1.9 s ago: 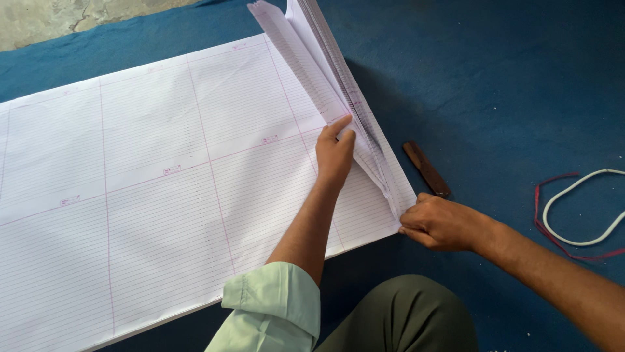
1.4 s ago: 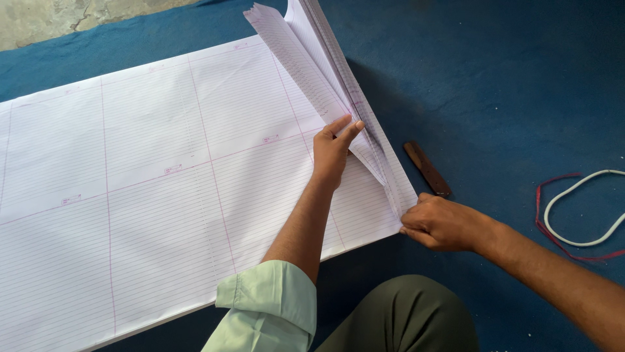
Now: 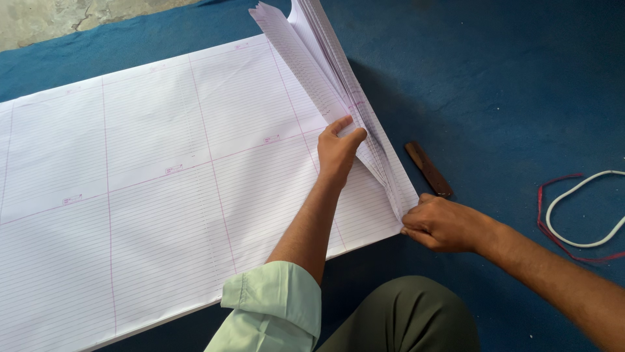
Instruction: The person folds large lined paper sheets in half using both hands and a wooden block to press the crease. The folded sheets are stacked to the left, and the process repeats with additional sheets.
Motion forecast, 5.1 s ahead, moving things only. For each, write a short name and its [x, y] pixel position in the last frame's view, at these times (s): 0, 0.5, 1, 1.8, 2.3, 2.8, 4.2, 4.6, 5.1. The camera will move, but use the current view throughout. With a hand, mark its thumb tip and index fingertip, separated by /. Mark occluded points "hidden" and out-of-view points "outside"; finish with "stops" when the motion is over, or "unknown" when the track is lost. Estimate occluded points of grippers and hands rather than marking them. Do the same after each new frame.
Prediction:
bunch of large lined paper sheets: [213, 161] [212, 159] [211, 168] [205, 183] [200, 189] [193, 192] [169, 206] [181, 215] [186, 209]
left hand: [362, 136]/[351, 120] [356, 124]/[356, 131] [357, 132]/[355, 141] [352, 145]/[348, 155] [345, 159]/[322, 125] [353, 152]/[347, 152] [328, 168]/[329, 173] [321, 177]/[324, 184] [320, 174]/[325, 175]
right hand: [403, 236]/[422, 241] [400, 232]/[420, 237] [402, 244]/[420, 248] [401, 261]/[420, 266] [395, 264]/[419, 271] [387, 267]/[409, 273] [378, 286]/[398, 284] [340, 200]/[342, 203] [346, 177]/[340, 184]

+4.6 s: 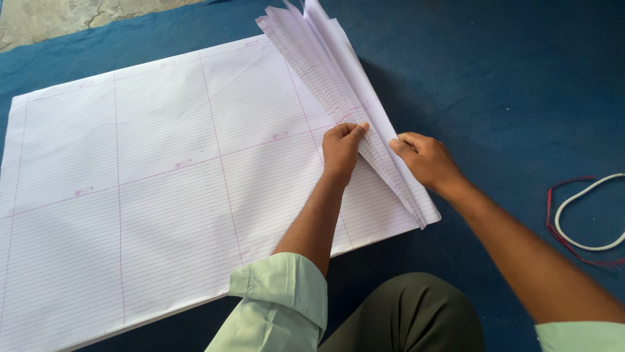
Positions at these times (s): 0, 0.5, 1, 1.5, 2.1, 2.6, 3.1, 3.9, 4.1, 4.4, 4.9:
bunch of large lined paper sheets: [221, 156] [223, 155] [223, 135] [221, 133] [218, 133] [232, 131] [234, 130] [205, 138] [184, 146] [162, 152] [134, 162]
left hand: [366, 123]/[367, 132] [365, 120]/[366, 125] [379, 100]/[362, 91] [433, 163]/[414, 121] [408, 231]/[402, 144] [375, 99]/[370, 119] [293, 91]/[294, 100] [163, 159]/[161, 164] [130, 175]/[125, 180] [99, 180]/[92, 185] [49, 194]/[38, 202]
right hand: [391, 140]/[390, 148] [393, 122]/[382, 135] [403, 114]/[401, 120] [402, 117]/[402, 123] [399, 117]/[403, 124] [386, 98]/[393, 105] [290, 109]/[304, 112] [247, 133]/[264, 100] [241, 140]/[263, 107] [218, 150]/[236, 110] [198, 157]/[218, 111]

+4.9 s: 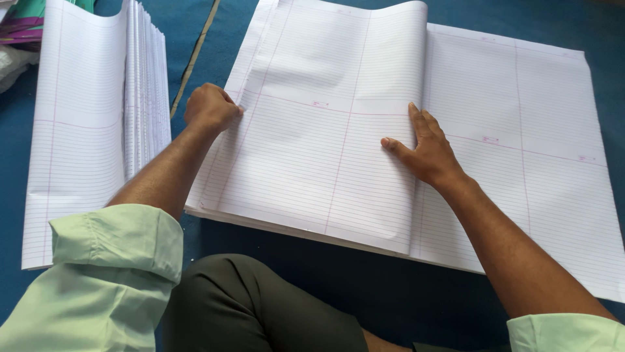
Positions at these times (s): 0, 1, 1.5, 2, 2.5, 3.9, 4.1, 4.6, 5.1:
bunch of large lined paper sheets: [322, 117] [311, 115] [308, 114] [305, 115] [309, 115] [307, 111] stops
left hand: [245, 109]/[233, 110] [224, 104]/[217, 106] [215, 108]/[215, 108] [213, 103]/[213, 100] [274, 104]/[283, 110] [350, 153]/[341, 109] stops
right hand: [382, 142]/[413, 108] [388, 119]/[407, 95] [379, 122]/[401, 95] [370, 128]/[391, 101] [372, 131]/[385, 103] [386, 122]/[393, 103] [442, 133]/[444, 117] [601, 186]/[608, 177] [602, 230]/[615, 243]

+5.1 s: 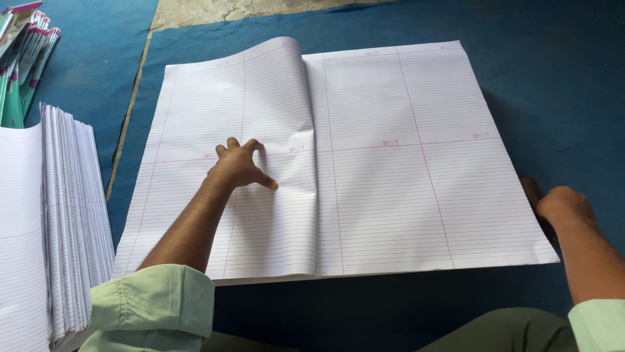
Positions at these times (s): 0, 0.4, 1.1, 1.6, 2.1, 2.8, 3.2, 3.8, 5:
flat brown wooden block: [540, 205] [553, 183] [400, 146] [309, 181] [315, 129] [311, 77] [312, 64] [309, 70] [319, 201]
right hand: [534, 192]/[551, 200] [545, 186]/[562, 180] [405, 149]/[399, 137] [317, 189]/[301, 170] [321, 135]/[310, 116] [314, 81]/[312, 62] [315, 68]/[318, 48] [310, 75]/[306, 58] [325, 206]/[307, 196]

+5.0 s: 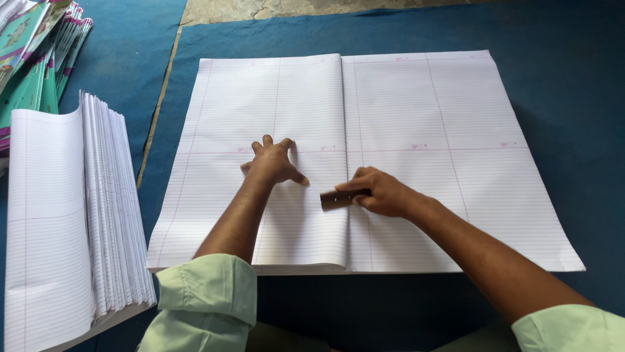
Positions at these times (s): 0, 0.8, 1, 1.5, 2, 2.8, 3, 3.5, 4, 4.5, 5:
bunch of large lined paper sheets: [262, 154] [263, 155] [263, 154] [264, 154] [263, 155] [265, 154] [267, 155] [316, 157] [328, 156] [299, 157] [297, 157]
flat brown wooden block: [352, 197] [365, 245] [364, 226] [454, 159] [460, 170] stops
left hand: [309, 186]/[293, 143] [310, 186]/[293, 142] [311, 186]/[293, 142] [313, 186]/[292, 145] [313, 185]/[291, 148] [308, 177]/[288, 157] [285, 150]/[272, 143] [235, 155]/[224, 160] [246, 164]/[239, 162] [243, 164]/[241, 162] [247, 164]/[244, 163]
right hand: [353, 202]/[335, 191] [371, 248]/[350, 243] [368, 230]/[348, 222] [454, 159]/[453, 141] [403, 163]/[405, 152] [338, 144]/[344, 158] [343, 142]/[345, 157] [394, 140]/[395, 153] [400, 126]/[398, 137] [335, 162]/[343, 139] [304, 170]/[319, 140]

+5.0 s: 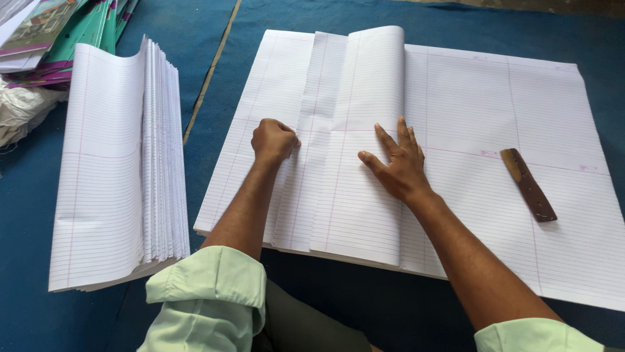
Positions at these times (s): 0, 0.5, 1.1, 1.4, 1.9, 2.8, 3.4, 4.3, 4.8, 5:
bunch of large lined paper sheets: [352, 142] [342, 140] stops
left hand: [299, 140]/[296, 139] [297, 142]/[297, 139] [304, 142]/[295, 138] [303, 142]/[294, 138] [298, 139]/[293, 137] [300, 137]/[292, 139] [303, 134]/[306, 136] [339, 185]/[320, 148] [337, 184]/[339, 127] [337, 183]/[339, 128]
right hand: [359, 156]/[376, 128] [336, 157]/[354, 129] [335, 150]/[351, 125] [350, 143]/[372, 114] [341, 147]/[366, 115] [334, 150]/[367, 115] [334, 151]/[365, 117] [333, 151]/[363, 116] [369, 140]/[381, 124] [410, 143]/[421, 126]

